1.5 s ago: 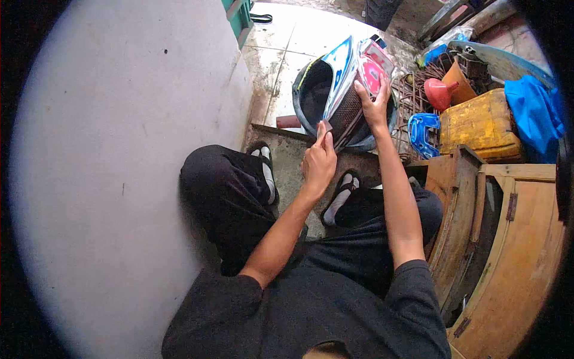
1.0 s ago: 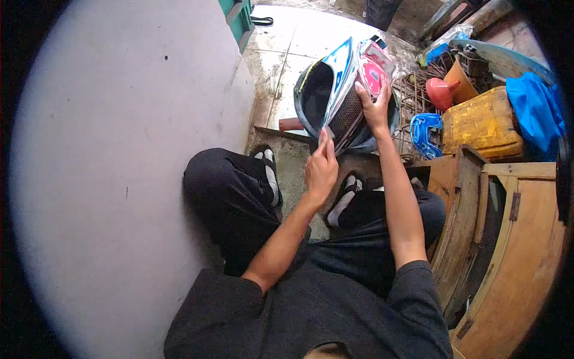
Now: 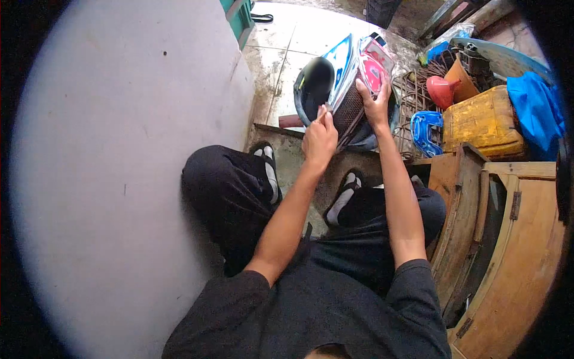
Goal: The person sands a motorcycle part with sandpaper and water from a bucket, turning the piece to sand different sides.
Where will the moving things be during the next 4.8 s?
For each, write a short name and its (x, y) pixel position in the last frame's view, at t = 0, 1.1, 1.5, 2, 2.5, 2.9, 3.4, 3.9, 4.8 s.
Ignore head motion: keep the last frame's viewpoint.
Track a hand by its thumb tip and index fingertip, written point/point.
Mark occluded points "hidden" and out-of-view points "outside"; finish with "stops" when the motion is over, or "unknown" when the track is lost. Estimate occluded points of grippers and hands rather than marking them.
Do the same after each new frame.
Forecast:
small gray piece of sandpaper: (326, 109) (329, 123) (330, 122) (328, 125) (326, 110) (329, 121) (324, 110) (330, 126) (330, 122)
left hand: (329, 113)/(324, 110) (332, 130)/(328, 124) (334, 128)/(330, 119) (332, 132)/(329, 123) (330, 118)/(326, 112) (334, 125)/(328, 122) (330, 115)/(325, 109) (334, 131)/(330, 124) (335, 123)/(330, 130)

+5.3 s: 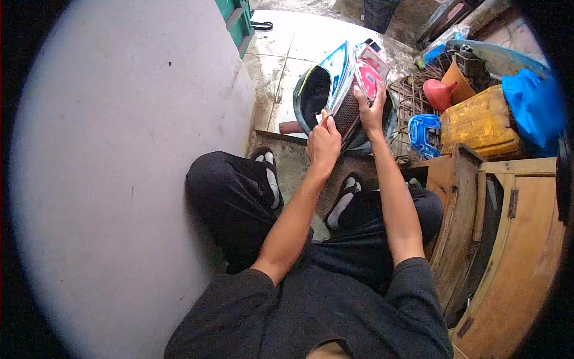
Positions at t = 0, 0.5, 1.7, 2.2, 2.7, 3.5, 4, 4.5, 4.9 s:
small gray piece of sandpaper: (325, 115) (326, 134) (321, 118) (325, 137) (321, 117) (326, 159) (316, 160) (312, 150) (325, 160)
left hand: (332, 121)/(328, 117) (333, 138)/(328, 132) (329, 121)/(323, 113) (332, 142)/(327, 132) (327, 121)/(325, 114) (332, 171)/(330, 154) (323, 168)/(318, 152) (316, 162)/(310, 149) (329, 172)/(326, 154)

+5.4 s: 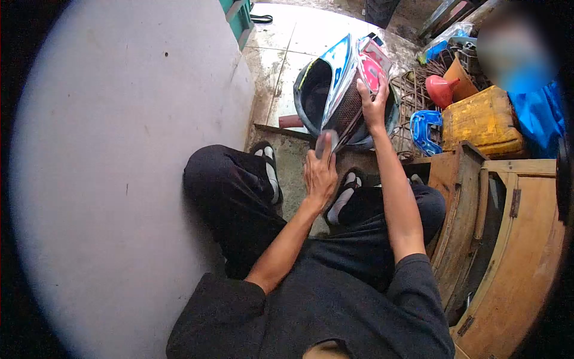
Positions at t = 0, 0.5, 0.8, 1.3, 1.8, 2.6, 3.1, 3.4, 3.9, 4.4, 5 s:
small gray piece of sandpaper: (327, 140) (324, 131) (327, 126) (328, 142) (323, 118) (327, 140) (325, 120) (326, 118) (327, 146) (324, 121) (325, 140)
left hand: (333, 156)/(328, 134) (331, 146)/(324, 124) (334, 144)/(327, 124) (331, 154)/(327, 134) (331, 134)/(323, 113) (334, 150)/(327, 131) (331, 137)/(322, 118) (334, 134)/(327, 118) (332, 159)/(328, 143) (331, 135)/(323, 118) (330, 154)/(324, 135)

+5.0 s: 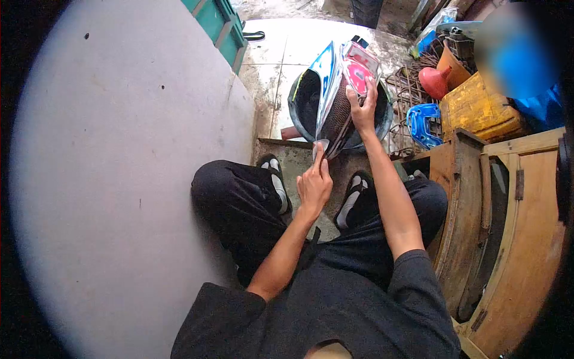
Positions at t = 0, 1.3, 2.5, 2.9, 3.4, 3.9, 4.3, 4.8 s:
small gray piece of sandpaper: (320, 147) (319, 97) (313, 118) (312, 113) (316, 108) (315, 103) (315, 99) (314, 114)
left hand: (326, 160)/(318, 142) (326, 105)/(324, 90) (319, 120)/(320, 108) (317, 119)/(318, 107) (318, 116)/(320, 109) (320, 109)/(320, 106) (318, 106)/(320, 98) (319, 118)/(321, 107)
right hand: (347, 90)/(368, 76) (332, 80)/(355, 66) stops

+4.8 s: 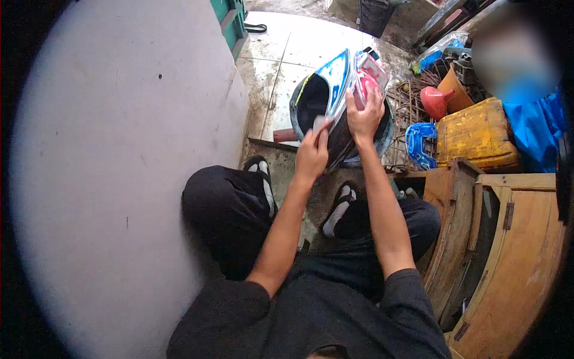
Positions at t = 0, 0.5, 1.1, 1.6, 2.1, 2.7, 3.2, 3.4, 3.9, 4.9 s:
small gray piece of sandpaper: (321, 124) (323, 117) (323, 113) (316, 132) (322, 121) (324, 117) (315, 140) (322, 121) (316, 144) (316, 138)
left hand: (326, 129)/(329, 118) (326, 126)/(328, 116) (327, 122)/(329, 111) (322, 138)/(324, 125) (326, 133)/(329, 120) (328, 126)/(330, 114) (320, 145)/(323, 132) (324, 132)/(325, 117) (321, 149)/(324, 134) (319, 146)/(321, 132)

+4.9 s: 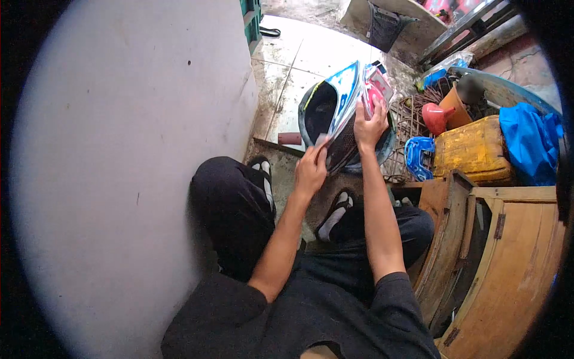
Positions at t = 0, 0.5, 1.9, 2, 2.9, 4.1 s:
left hand: (325, 149)/(328, 136) (328, 141)/(331, 130) (328, 148)/(326, 136) (328, 146)/(326, 134) (329, 145)/(331, 133) (330, 136)/(330, 126)

